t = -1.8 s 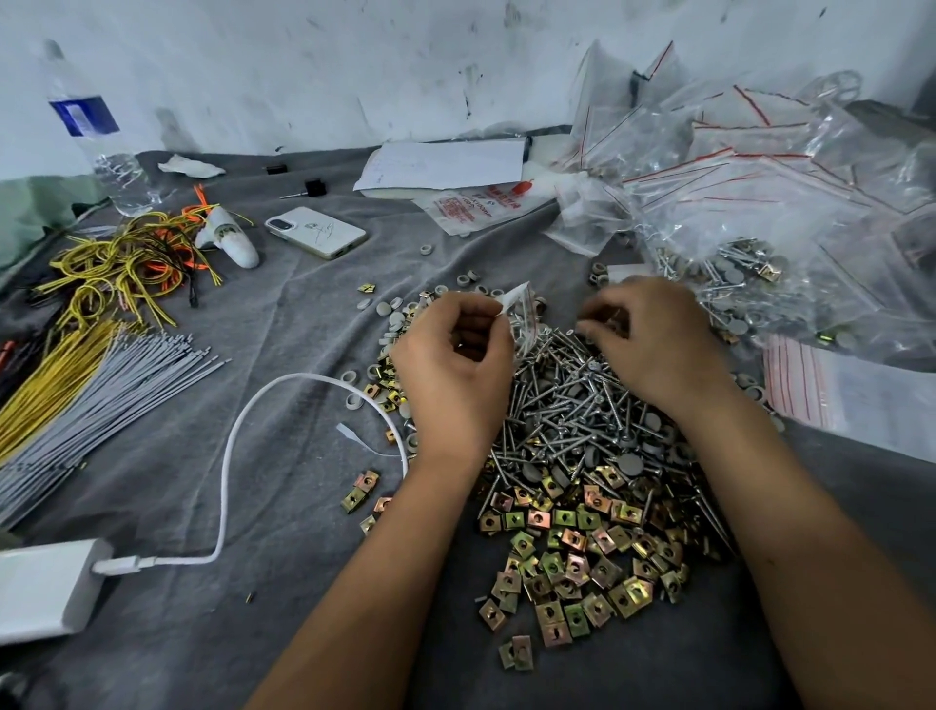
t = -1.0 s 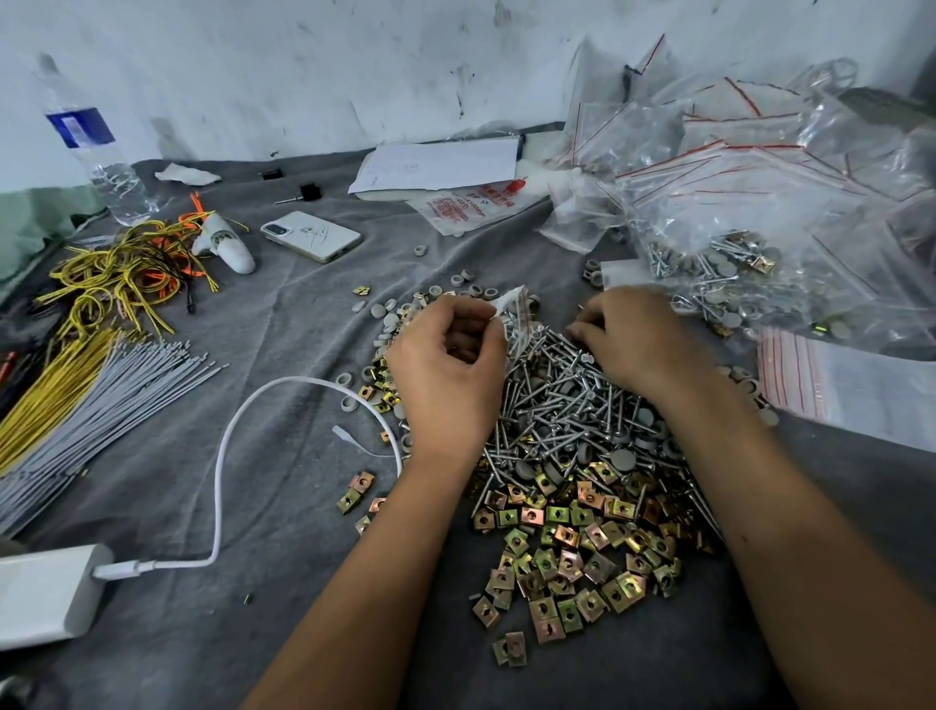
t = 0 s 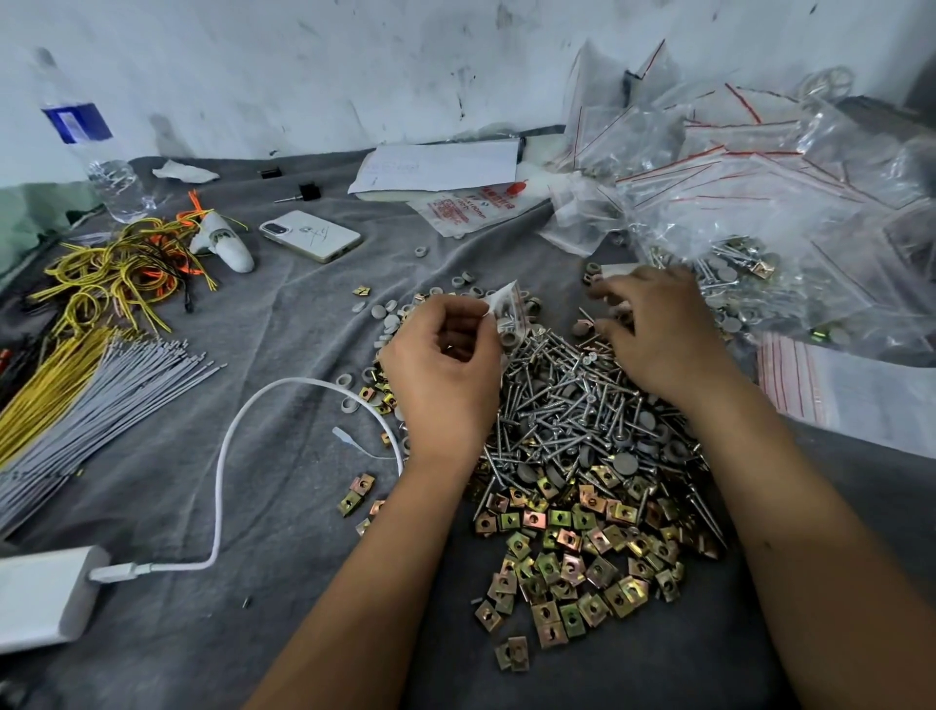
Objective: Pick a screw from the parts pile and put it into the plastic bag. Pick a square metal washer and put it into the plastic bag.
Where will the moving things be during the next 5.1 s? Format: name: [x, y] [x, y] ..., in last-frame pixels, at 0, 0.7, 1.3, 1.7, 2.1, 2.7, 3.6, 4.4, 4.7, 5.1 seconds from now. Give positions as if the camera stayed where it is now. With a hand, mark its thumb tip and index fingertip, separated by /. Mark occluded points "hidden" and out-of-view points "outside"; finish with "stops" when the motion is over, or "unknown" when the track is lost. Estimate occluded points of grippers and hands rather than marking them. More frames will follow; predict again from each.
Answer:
clear zip bag of hardware: [507, 316] [509, 315] [515, 319] [515, 316] [506, 312] [512, 307] [536, 368] [551, 389] stops
left hand: [483, 318]/[486, 314] [486, 318]/[489, 312] [491, 324]/[495, 314] [497, 323]/[500, 313] [479, 311]/[483, 305] [502, 198]/[495, 193] [500, 300]/[494, 325] [529, 328]/[525, 316] [519, 328]/[512, 324] [522, 332]/[520, 329]
right hand: [589, 320]/[594, 294] [581, 313]/[586, 308] [524, 331]/[511, 303] [529, 332]/[522, 312] [535, 311]/[529, 289] [545, 254]/[545, 247] [556, 289]/[552, 313] [543, 316]/[541, 308] [535, 319]/[529, 314] [537, 319]/[536, 321]

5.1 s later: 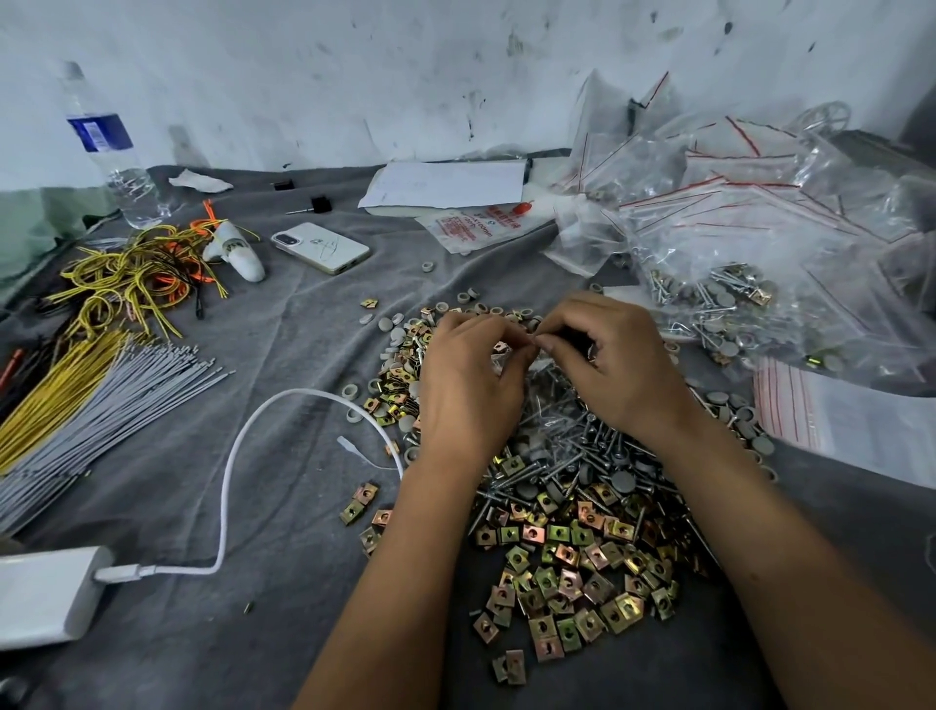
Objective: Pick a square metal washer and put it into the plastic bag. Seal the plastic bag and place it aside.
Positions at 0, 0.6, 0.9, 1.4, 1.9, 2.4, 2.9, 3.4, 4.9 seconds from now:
clear zip bag of hardware: [553, 410] [549, 401] [549, 406] [554, 407] [554, 399] [550, 409] [550, 414] [543, 407] [594, 256]
left hand: [526, 350]/[524, 347] [514, 340]/[511, 349] [523, 344]/[520, 345] [519, 345]/[514, 349] [504, 324]/[501, 329] [515, 334]/[517, 340] [527, 346]/[527, 346] [502, 328]/[501, 348] [571, 281]/[583, 308]
right hand: [540, 338]/[540, 340] [548, 327]/[546, 327] [544, 334]/[542, 334] [553, 326]/[553, 328] [560, 319]/[558, 321] [551, 335]/[549, 335] [536, 342]/[534, 332] [541, 328]/[540, 330] [627, 259]/[615, 285]

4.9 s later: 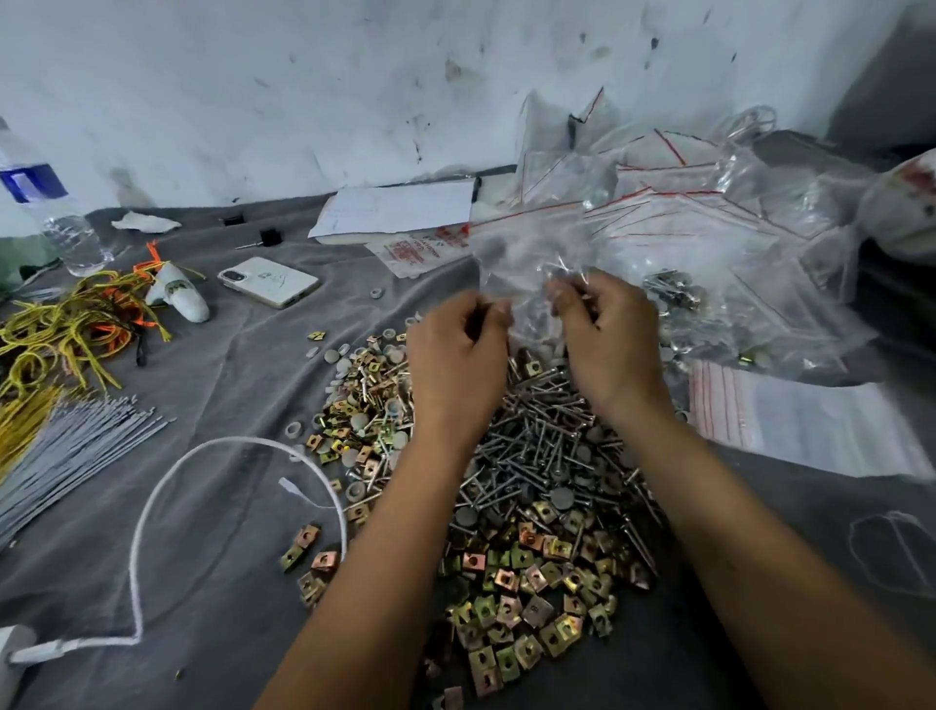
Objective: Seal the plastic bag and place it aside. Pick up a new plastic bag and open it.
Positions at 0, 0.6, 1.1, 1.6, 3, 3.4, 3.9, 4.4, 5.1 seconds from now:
clear zip bag of hardware: [529, 275] [660, 255] [669, 270] stops
clear zip bag with red stripe: [801, 420] [801, 420] [777, 423] [755, 421] [658, 271] [448, 309] [474, 330] [472, 324] [486, 322]
left hand: [501, 304]/[513, 330] [667, 303]/[666, 287] [727, 357]/[739, 342] [727, 368]/[749, 367] [640, 301]/[639, 299] [414, 345]/[400, 360] [461, 343]/[471, 360] [469, 355]/[474, 366] [479, 350]/[476, 370]
right hand: [553, 279]/[547, 304] [690, 273]/[716, 265] [767, 442]/[809, 428] [735, 458]/[782, 423] [752, 261]/[744, 264] [505, 336]/[500, 342] [474, 372]/[501, 382] [479, 384]/[497, 383] [489, 338]/[484, 362]

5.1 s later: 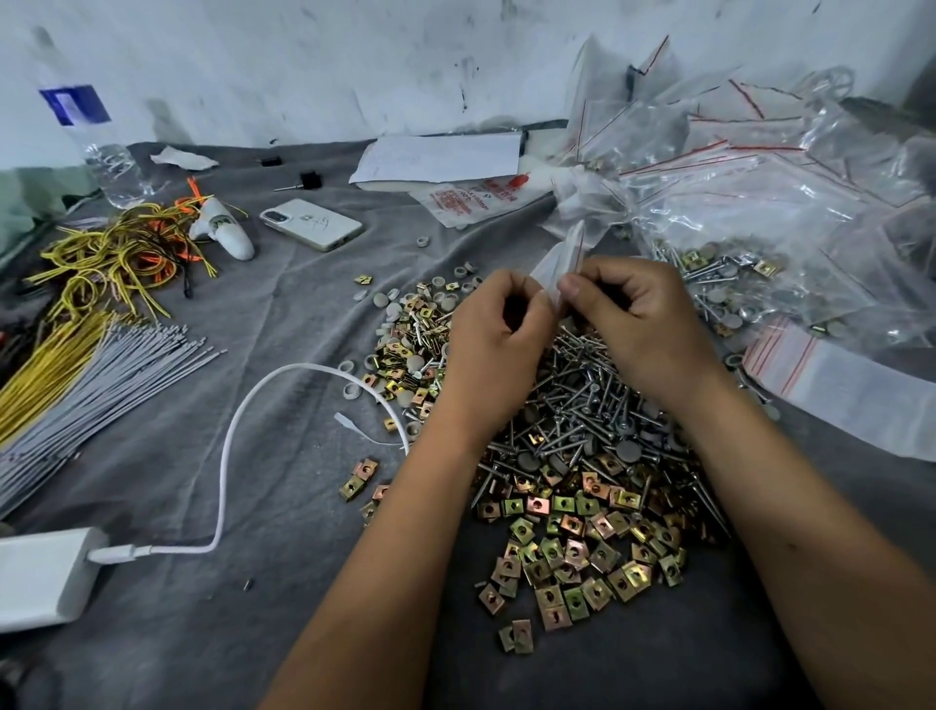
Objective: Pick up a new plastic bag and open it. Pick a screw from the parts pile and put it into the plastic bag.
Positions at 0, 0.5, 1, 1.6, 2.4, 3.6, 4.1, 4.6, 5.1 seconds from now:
clear zip bag with red stripe: [559, 263] [558, 258] [560, 262] [561, 261] [548, 317] [494, 270] [517, 310] [518, 308] [521, 300]
left hand: [546, 295]/[542, 315] [559, 298]/[549, 321] [543, 291]/[532, 330] [529, 300]/[515, 315] [488, 310]/[497, 306] [462, 291]/[466, 296] [508, 318]/[500, 327] [497, 311]/[500, 314] [489, 295]/[493, 290]
right hand: [560, 281]/[554, 306] [566, 282]/[568, 314] [560, 286]/[574, 321] [569, 305]/[595, 319] [557, 340]/[557, 326] [557, 321]/[574, 320] [557, 323]/[566, 325] [550, 306]/[545, 298] [545, 306]/[541, 314]

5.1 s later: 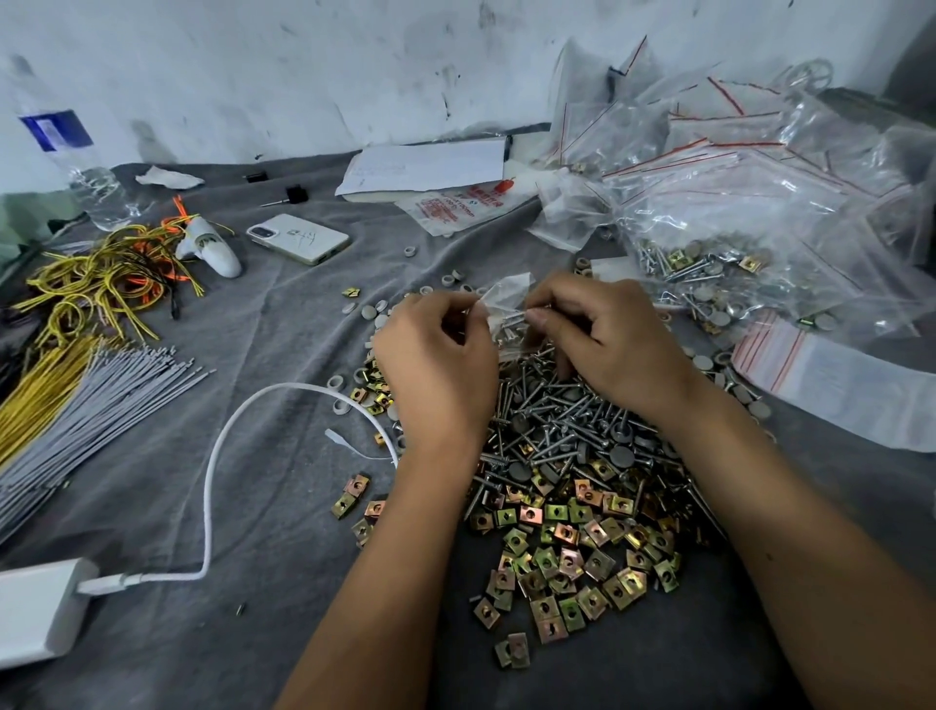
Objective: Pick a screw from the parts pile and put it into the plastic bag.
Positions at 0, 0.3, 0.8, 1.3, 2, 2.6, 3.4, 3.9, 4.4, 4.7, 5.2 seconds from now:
clear zip bag with red stripe: [506, 307] [510, 310] [502, 303] [474, 297] [488, 319] [499, 310] [499, 310] [511, 315] [506, 307] [502, 308] [498, 305]
silver screw: hidden hidden hidden hidden hidden hidden [553, 288] [505, 305] hidden hidden hidden
left hand: [474, 304]/[478, 299] [482, 307]/[483, 305] [474, 305]/[477, 310] [447, 306]/[451, 314] [460, 304]/[462, 313] [461, 309]/[469, 318] [457, 309]/[462, 316] [477, 311]/[479, 322] [478, 309]/[482, 317] [462, 309]/[467, 318] [455, 307]/[460, 317]
right hand: [530, 313]/[527, 321] [518, 322]/[512, 306] [519, 331]/[522, 314] [521, 320]/[529, 311] [525, 327]/[532, 320] [516, 324]/[526, 314] [559, 300]/[556, 306] [522, 305]/[520, 293] [509, 339]/[515, 324] [515, 333]/[531, 328] [528, 371]/[540, 369]

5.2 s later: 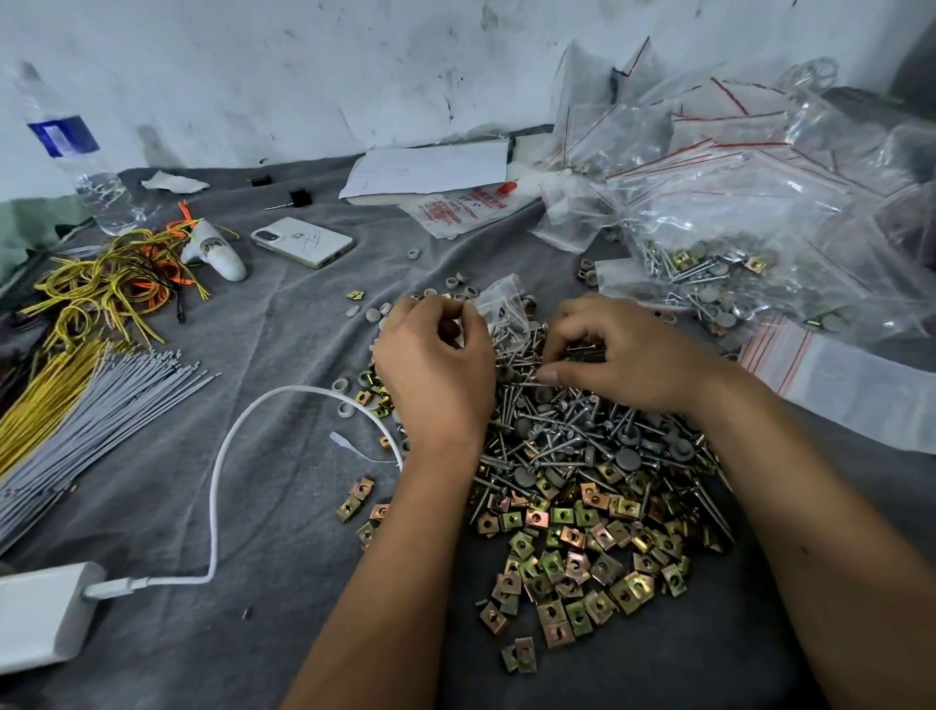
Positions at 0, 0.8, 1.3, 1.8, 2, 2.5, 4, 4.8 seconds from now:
clear zip bag with red stripe: [503, 307] [511, 312] [492, 301] [482, 304] [485, 306] [512, 305] [512, 307] [499, 304]
silver screw: [526, 382] [524, 319] hidden hidden hidden hidden hidden hidden
left hand: [460, 309]/[465, 319] [480, 310]/[482, 320] [447, 311]/[454, 323] [448, 305]/[454, 314] [451, 307]/[459, 317] [485, 305]/[490, 312] [486, 306]/[488, 315] [457, 300]/[469, 319]
right hand: [533, 373]/[545, 371] [524, 325]/[535, 309] [491, 365]/[511, 355] [509, 334]/[505, 322] [509, 350]/[501, 331] [517, 332]/[501, 297] [523, 333]/[528, 315] [539, 344]/[550, 339]

